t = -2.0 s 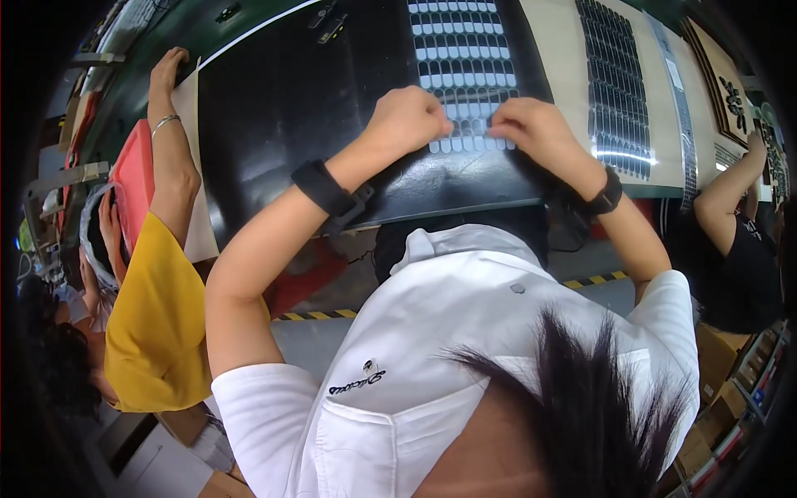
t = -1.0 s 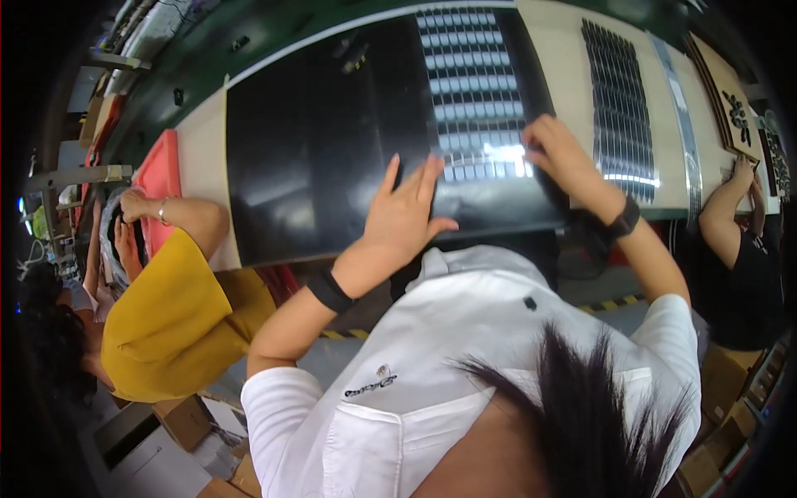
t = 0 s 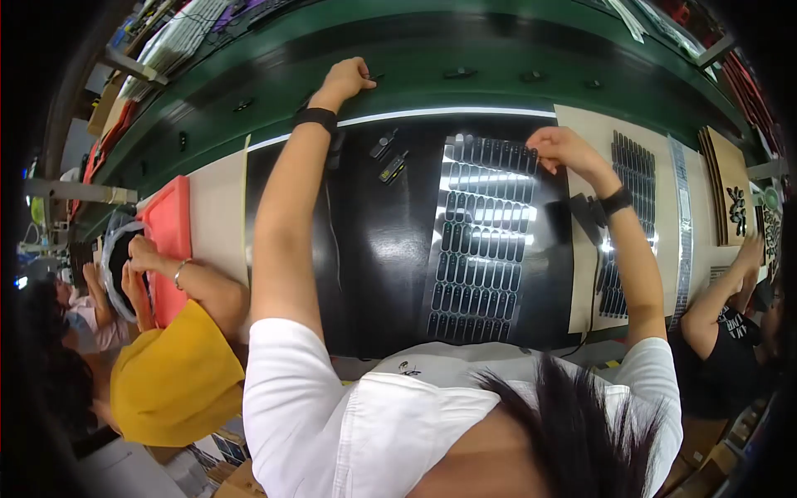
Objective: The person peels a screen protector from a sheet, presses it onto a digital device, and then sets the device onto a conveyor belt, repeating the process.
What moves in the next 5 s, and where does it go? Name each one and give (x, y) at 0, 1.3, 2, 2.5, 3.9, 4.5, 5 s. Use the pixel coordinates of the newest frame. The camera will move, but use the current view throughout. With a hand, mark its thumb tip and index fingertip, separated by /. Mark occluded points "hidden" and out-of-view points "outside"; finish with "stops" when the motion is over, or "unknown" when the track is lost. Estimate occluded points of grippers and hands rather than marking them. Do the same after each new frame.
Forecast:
small black digital device: hidden (477, 56) (423, 71) (419, 77) hidden (352, 68) (352, 68)
small black digital device: hidden hidden (440, 56) (440, 56) (399, 61) (412, 78) (408, 84)
black oval screen protector: hidden hidden (397, 45) (404, 49) (340, 46) (412, 79) (411, 85)
left hand: (375, 86)/(368, 74) (468, 106)/(468, 81) (404, 83)/(374, 49) (411, 87)/(378, 53) (379, 79)/(337, 49) (389, 81)/(332, 49) (395, 81)/(356, 42)
right hand: (537, 146)/(528, 146) (470, 72)/(468, 56) (444, 88)/(439, 65) (443, 100)/(438, 70) (406, 66)/(405, 51) (423, 96)/(423, 66) (427, 100)/(425, 72)

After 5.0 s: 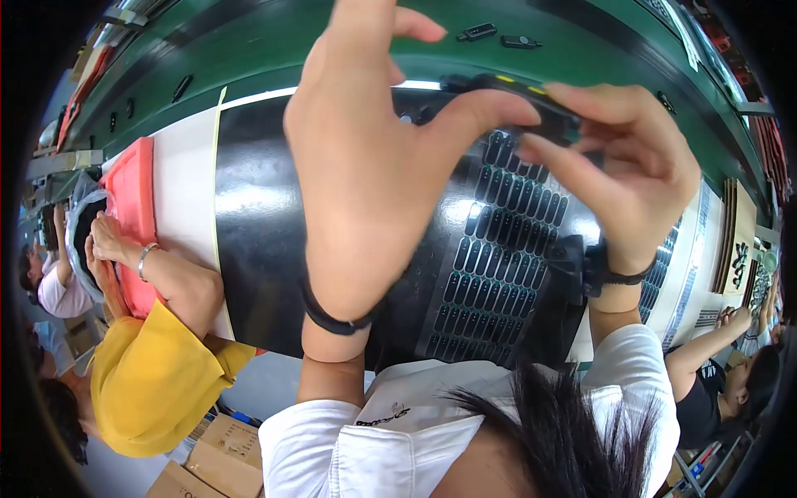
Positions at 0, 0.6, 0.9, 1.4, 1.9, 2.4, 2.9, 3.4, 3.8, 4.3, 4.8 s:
small black digital device: (521, 106) (536, 47) (530, 45) (517, 41) (495, 35) stops
small black digital device: (521, 42) (521, 42) (491, 23) outside (603, 38) (540, 82) (554, 59) (539, 73) stops
small black digital device: hidden (474, 83) (474, 83) (474, 83) (474, 83) (474, 83) (474, 83) (474, 83) (489, 74) (469, 35) (409, 64)
black oval screen protector: hidden outside (472, 30) (524, 59) (563, 91) (544, 100) hidden hidden hidden hidden hidden
black oval screen protector: hidden hidden hidden hidden hidden hidden hidden hidden hidden (479, 78) (491, 105)
left hand: (494, 90)/outside (431, 46)/outside (445, 40)/(430, 29) (466, 47)/(447, 80) (510, 63)/(493, 92) (480, 70)/(474, 83) (524, 102)/(513, 100) (531, 136)/(527, 133) (504, 148)/(504, 132) (401, 73)/(354, 4) (410, 78)/(357, 15)
right hand: (541, 150)/(561, 92) (558, 47)/(546, 40) (488, 25)/(492, 9) (532, 77)/(543, 26) (551, 121)/(584, 55) (546, 119)/(560, 63) (560, 53)/(550, 40) (536, 138)/(539, 100) (486, 91)/(482, 66) (488, 86)/(487, 42) (495, 136)/(507, 71)

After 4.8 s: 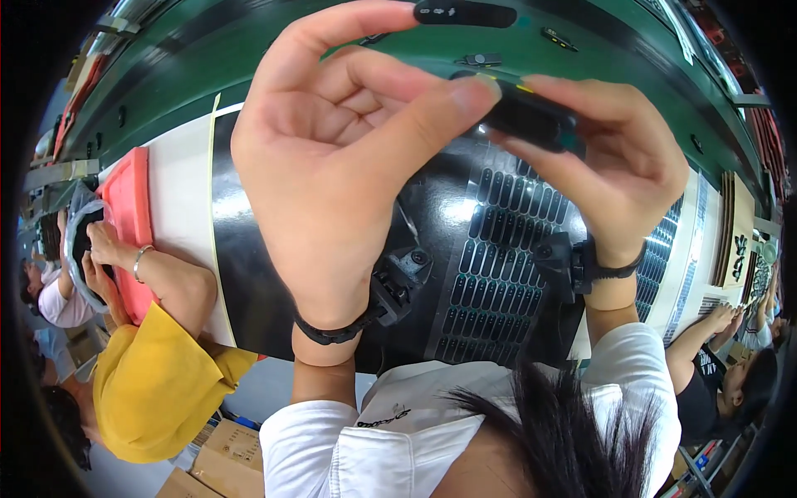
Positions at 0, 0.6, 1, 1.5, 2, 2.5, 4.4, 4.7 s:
small black digital device: (521, 112) (487, 98) (461, 15) (273, 42) stops
small black digital device: (558, 39) (558, 39) (519, 11) outside (485, 108) (501, 126) hidden (378, 53)
small black digital device: (407, 126) (407, 126) (407, 126) hidden hidden hidden (469, 72) (510, 98)
black oval screen protector: (523, 122) (503, 107) hidden hidden hidden hidden hidden hidden
black oval screen protector: (408, 224) hidden hidden hidden (466, 129) (512, 134) hidden hidden
black oval screen protector: (466, 14) outside outside outside outside (405, 7) (445, 88) (501, 111)
left hand: (440, 91)/(380, 20) (460, 88)/(422, 10) (399, 67)/(358, 11) (400, 90)/outside (386, 141)/(294, 15) (413, 126)/(309, 18) (328, 78)/(320, 112) (419, 81)/(402, 111)
right hand: (522, 151)/(539, 87) (511, 129)/(520, 72) (491, 22)/(482, 5) (487, 18)/(493, 3) (507, 124)/(505, 51) (502, 180)/(535, 86) (443, 108)/(445, 51) (483, 136)/(502, 56)

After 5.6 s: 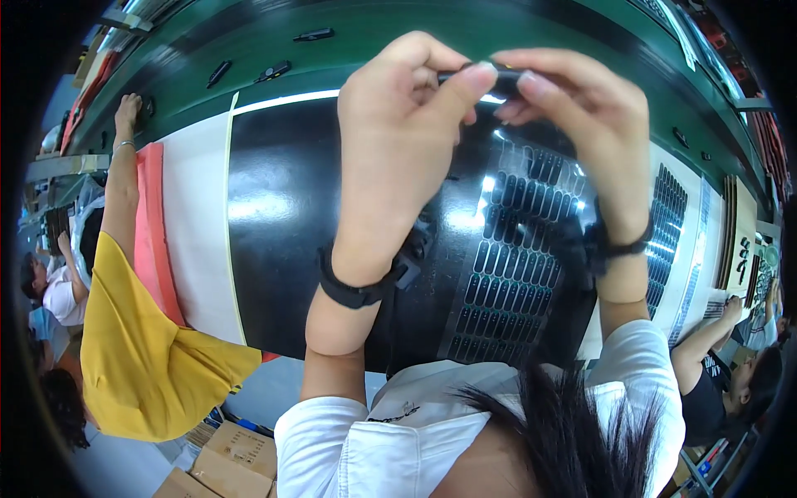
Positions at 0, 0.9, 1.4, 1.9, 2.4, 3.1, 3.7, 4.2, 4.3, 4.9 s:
small black digital device: (492, 82) (326, 41) stops
small black digital device: (451, 170) (451, 170) (425, 168) (545, 75) (561, 103) (563, 109) (496, 101) (463, 36) (450, 31) (323, 5)
small black digital device: hidden (621, 95) (621, 95) (621, 95) (621, 95) (621, 95) (621, 95) (504, 34) (486, 29) (509, 72)
black oval screen protector: hidden hidden (444, 89) (545, 92) (560, 115) (566, 122) (502, 109) hidden hidden hidden
black oval screen protector: hidden hidden hidden (512, 159) (526, 171) (529, 173) (466, 163) (481, 136) (484, 131) (503, 98)
black oval screen protector: hidden hidden (428, 23) outside hidden hidden (473, 0) (392, 25) (396, 17) hidden
left hand: (487, 68)/(479, 75) (586, 169)/(585, 166) (423, 88)/(394, 29) (461, 69)/outside (496, 94)/(445, 12) (525, 132)/(495, 45) (489, 100)/(462, 29) (401, 106)/(392, 41) (399, 105)/(390, 36) (426, 107)/(403, 29)
right hand: (530, 81)/(509, 54) (577, 157)/(582, 128) (430, 182)/(431, 150) (547, 93)/(531, 51) (564, 136)/(575, 84) (566, 142)/(581, 91) (534, 103)/(515, 82) (480, 28)/(474, 19) (478, 34)/(482, 20) (492, 87)/(485, 48)

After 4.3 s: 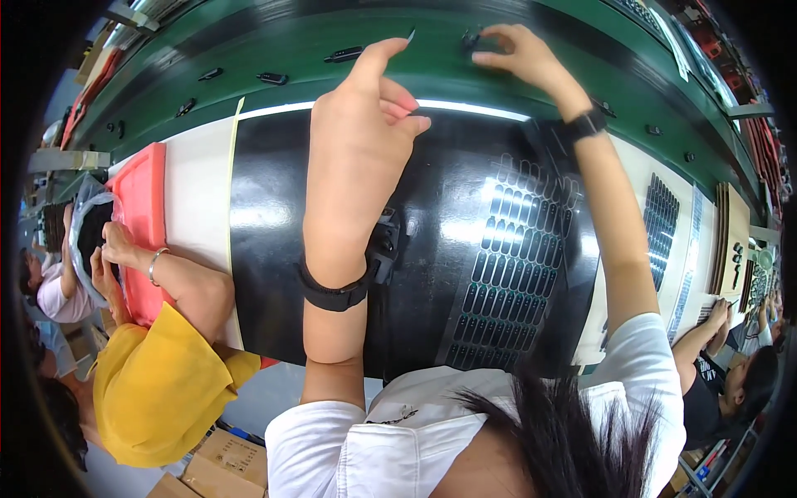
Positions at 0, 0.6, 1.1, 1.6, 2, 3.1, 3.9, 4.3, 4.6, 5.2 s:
clear sheet of screen protectors: (516, 264) (516, 264) (516, 264) (516, 264) (516, 264) (516, 264) (516, 264) (516, 264) (516, 264) (624, 251)
small black digital device: (449, 48) (334, 32) stops
small black digital device: (488, 45) (512, 90) (527, 125) (505, 112) (489, 73) (421, 38) stops
small black digital device: (604, 108) hidden hidden hidden hidden (538, 108) (503, 97) (487, 63) stops
black oval screen protector: (491, 146) (508, 117) (527, 130) (513, 118) hidden hidden hidden hidden hidden hidden
black oval screen protector: (411, 35) hidden hidden (478, 29) (493, 44) (546, 110) (514, 98) hidden hidden hidden
left hand: (410, 119)/(404, 53) (438, 123)/(420, 49) (452, 135)/(446, 73) (445, 134)/(443, 80) (436, 115)/(433, 78) (507, 95)/(493, 103) (491, 83)/(487, 82) (499, 124)/(481, 97) (509, 185)/(494, 148) (681, 300)/(697, 311)
right hand: (482, 51)/(485, 37) (498, 106)/(493, 69) (502, 143)/(502, 96) (508, 130)/(494, 93) (508, 75)/(495, 68) (544, 136)/(561, 82) (535, 109)/(526, 75) (563, 57)/(560, 38) (641, 190)/(623, 176) (713, 323)/(723, 317)

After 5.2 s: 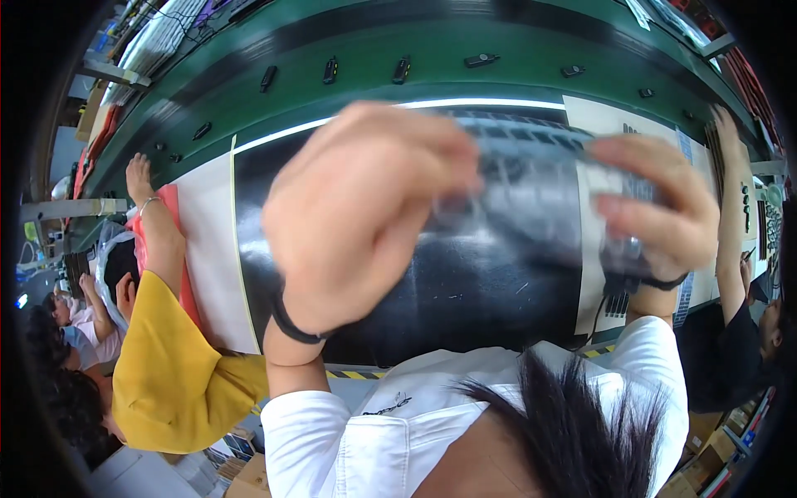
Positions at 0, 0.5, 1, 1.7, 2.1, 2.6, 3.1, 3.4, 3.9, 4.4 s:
clear sheet of screen protectors: (536, 187) (475, 189) (473, 195) (480, 198) (523, 215) (481, 230) (496, 234) stops
small black digital device: (481, 59) (481, 59) (481, 59) (481, 59) (481, 59) (481, 59) (481, 59) (481, 59) (369, 50) (488, 121)
left hand: (437, 172)/(445, 171) (455, 257)/(453, 259) (478, 285)/(475, 247) (456, 335)/(460, 293) (496, 274)/(516, 214) (475, 151)/(479, 129) (467, 170)/(465, 165) (466, 173)/(460, 163) (384, 146)/(370, 115) (386, 112)/(363, 82)
right hand: (583, 197)/(572, 178) (518, 253)/(509, 246) (497, 266)/(500, 243) (552, 279)/(548, 273) (611, 166)/(594, 179) (505, 120)/(515, 112) (471, 156)/(475, 135) (410, 105)/(408, 87) (352, 55)/(355, 46) (452, 133)/(457, 93)

